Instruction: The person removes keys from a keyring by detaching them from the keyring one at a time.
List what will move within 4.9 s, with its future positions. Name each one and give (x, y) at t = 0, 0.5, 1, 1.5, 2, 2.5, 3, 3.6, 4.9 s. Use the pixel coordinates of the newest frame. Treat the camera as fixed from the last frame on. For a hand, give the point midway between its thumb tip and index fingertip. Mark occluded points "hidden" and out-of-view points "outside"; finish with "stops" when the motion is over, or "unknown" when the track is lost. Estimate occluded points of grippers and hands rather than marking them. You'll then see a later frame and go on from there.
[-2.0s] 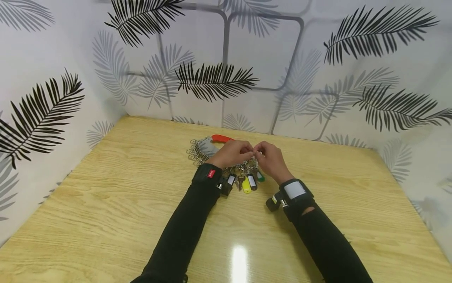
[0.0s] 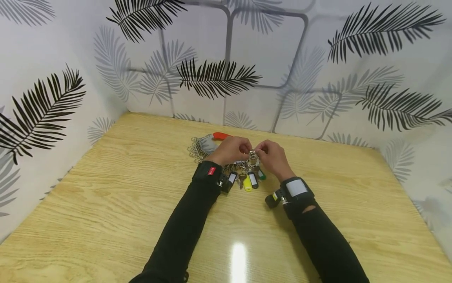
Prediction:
key with yellow tag: (258, 160) (275, 160) (301, 165) (327, 174) (329, 180) stops
key with green tag: (261, 174) (261, 174) (261, 174) (261, 174) (261, 174) (261, 174) (261, 174) (263, 171) (267, 154)
right hand: (256, 149) (272, 151) (295, 154) (321, 160) (325, 167) (298, 159) (263, 160) (260, 162) (257, 154)

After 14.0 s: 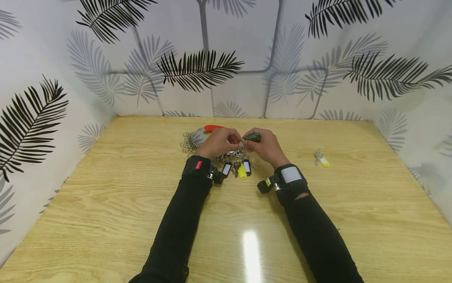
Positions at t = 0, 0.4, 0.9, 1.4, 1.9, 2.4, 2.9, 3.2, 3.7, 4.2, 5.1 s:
key with green tag: (252, 138) (253, 138) (251, 138) (252, 137) (255, 137) (259, 134) (257, 128) (260, 128) (268, 124) (271, 124) (302, 136)
right hand: (243, 141) (244, 140) (243, 141) (244, 141) (249, 140) (253, 134) (256, 127) (261, 125) (268, 119) (271, 119) (300, 132)

